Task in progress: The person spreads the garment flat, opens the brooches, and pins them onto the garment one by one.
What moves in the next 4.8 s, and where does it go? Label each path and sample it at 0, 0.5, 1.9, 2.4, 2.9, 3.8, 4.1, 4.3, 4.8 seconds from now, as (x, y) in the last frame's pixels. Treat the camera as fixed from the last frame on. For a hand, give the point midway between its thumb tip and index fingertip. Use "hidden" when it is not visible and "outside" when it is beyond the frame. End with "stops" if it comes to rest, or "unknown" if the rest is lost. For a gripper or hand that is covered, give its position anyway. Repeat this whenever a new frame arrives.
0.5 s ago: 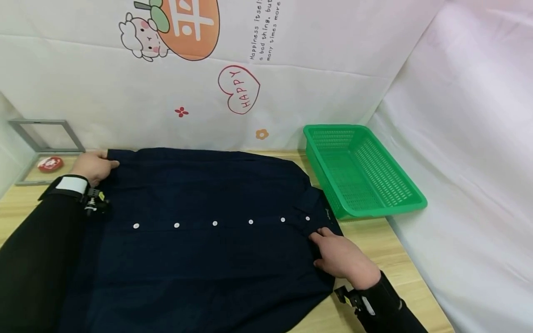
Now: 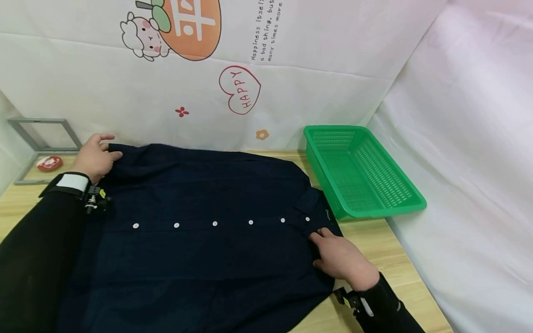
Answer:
right hand: (316, 252) (317, 252) (315, 249) (240, 188) (258, 174) (277, 171) (257, 181) (251, 194) (288, 195)

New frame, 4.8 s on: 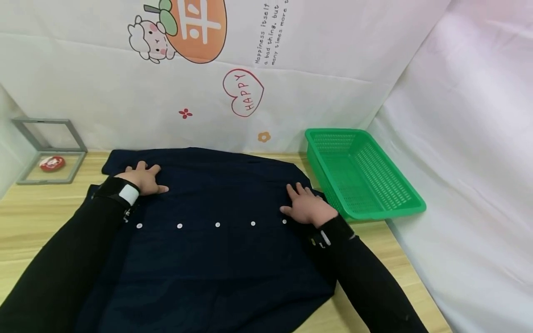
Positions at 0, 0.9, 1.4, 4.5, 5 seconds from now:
right hand: (289, 197) (300, 194) (323, 224) (316, 255) unknown

